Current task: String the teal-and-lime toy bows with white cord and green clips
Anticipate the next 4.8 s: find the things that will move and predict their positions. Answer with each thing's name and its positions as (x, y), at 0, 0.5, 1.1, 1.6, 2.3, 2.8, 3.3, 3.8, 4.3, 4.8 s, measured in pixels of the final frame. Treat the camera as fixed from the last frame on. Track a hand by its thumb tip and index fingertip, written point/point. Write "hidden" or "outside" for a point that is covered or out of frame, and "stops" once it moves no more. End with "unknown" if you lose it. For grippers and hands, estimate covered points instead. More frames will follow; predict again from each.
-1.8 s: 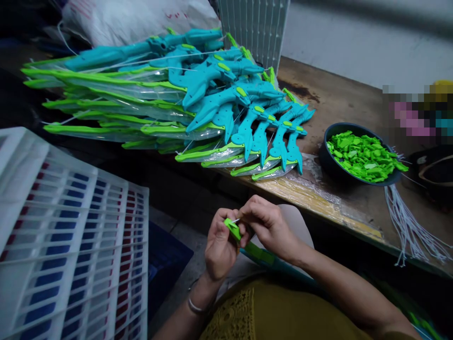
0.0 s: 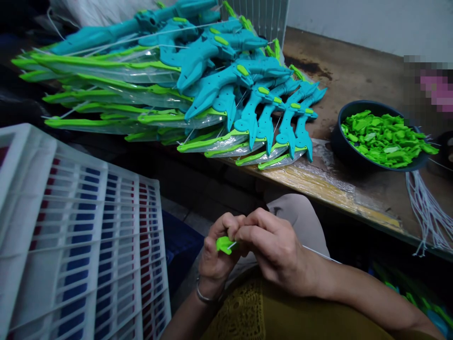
teal-and-lime toy bow: (237, 259) (237, 262) (267, 259) (307, 259) (301, 262) (301, 262) (304, 265) (305, 263) (306, 265) (306, 267)
white cord: (311, 249) (312, 252) (335, 239) (340, 242) (334, 238) (334, 239) (338, 240) (339, 240) (334, 236) (332, 235)
left hand: (203, 240)/(230, 243) (204, 242)/(230, 245) (226, 214)/(243, 218) (246, 205)/(253, 203) (249, 207)/(254, 212) (247, 203)/(253, 211) (250, 202)/(255, 213) (258, 205)/(257, 209) (257, 207)/(256, 214) (255, 205)/(256, 214)
right hand: (255, 243)/(232, 244) (251, 243)/(231, 251) (241, 227)/(235, 224) (277, 182)/(275, 187) (254, 206)/(256, 210) (255, 207)/(256, 214) (259, 211)/(255, 219) (258, 204)/(263, 207) (262, 204)/(262, 212) (267, 203)/(264, 209)

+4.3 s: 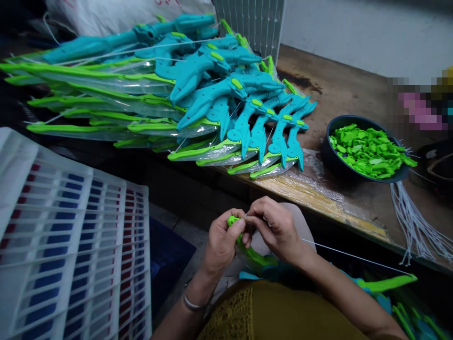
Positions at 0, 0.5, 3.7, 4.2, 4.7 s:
teal-and-lime toy bow: (297, 277) (298, 278) (291, 137) stops
white cord: (324, 246) (322, 245) hidden (250, 125) (250, 125)
right hand: (251, 215)/(251, 224) (256, 215)/(252, 221) (264, 248)/(269, 253) (354, 156)/(357, 154) (349, 149)/(351, 151)

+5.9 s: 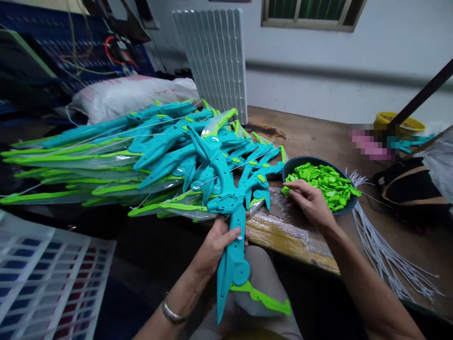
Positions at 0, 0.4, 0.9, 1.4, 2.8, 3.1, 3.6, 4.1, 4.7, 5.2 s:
teal-and-lime toy bow: (229, 203) (243, 217) (244, 221) (246, 224) (252, 232) (233, 235) (245, 211) (264, 225) (261, 231) (260, 242)
small green clip: (285, 190) (247, 221) (244, 227) (248, 230) (247, 236) (229, 238) hidden hidden hidden hidden
small green clip: hidden hidden hidden hidden hidden hidden hidden (275, 236) (266, 238) (269, 246)
left hand: (244, 225)/(244, 211) (248, 226)/(250, 214) (249, 231)/(255, 221) (250, 233)/(258, 233) unknown
right hand: (286, 189)/(283, 187) (249, 221)/(252, 221) (251, 224)/(247, 226) (252, 226)/(256, 224) (251, 230)/(251, 221) (300, 187)/(298, 186) (304, 183)/(305, 182) (282, 234)/(276, 233) (272, 235)/(269, 235) (265, 250)/(265, 227)

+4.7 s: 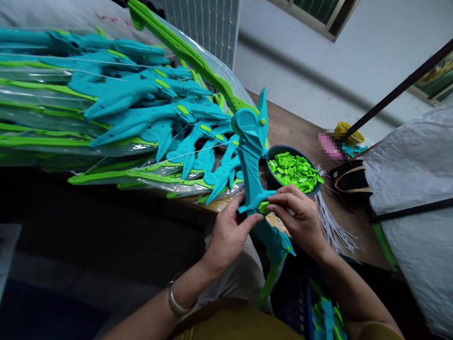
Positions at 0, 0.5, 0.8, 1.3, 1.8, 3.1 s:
teal-and-lime toy bow: (256, 202) (254, 212) (252, 213) (234, 231) (209, 256) (213, 281)
small green clip: (263, 207) (263, 215) (259, 218) (241, 228) (206, 267) (214, 293)
left hand: (264, 211)/(256, 193) (261, 217)/(253, 206) (258, 219)/(252, 211) unknown
right hand: (268, 205)/(266, 204) (261, 217)/(257, 201) (258, 217)/(257, 203) (240, 279)/(241, 236) (312, 205)/(316, 205) (236, 261)/(241, 263)

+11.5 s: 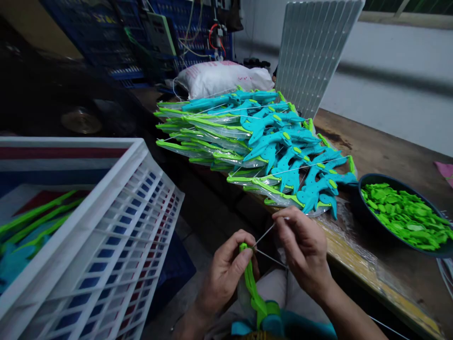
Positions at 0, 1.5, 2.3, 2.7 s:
teal-and-lime toy bow: (301, 328) (311, 313) stops
white cord: (340, 297) (348, 289) (378, 309) (379, 309)
left hand: (250, 248)/(254, 250) (256, 241)/(255, 249) (261, 248)/(259, 264) (264, 247)/(262, 266)
right hand: (282, 221)/(274, 224) (264, 239)/(264, 247) (267, 251)/(266, 256) (269, 248)/(264, 261)

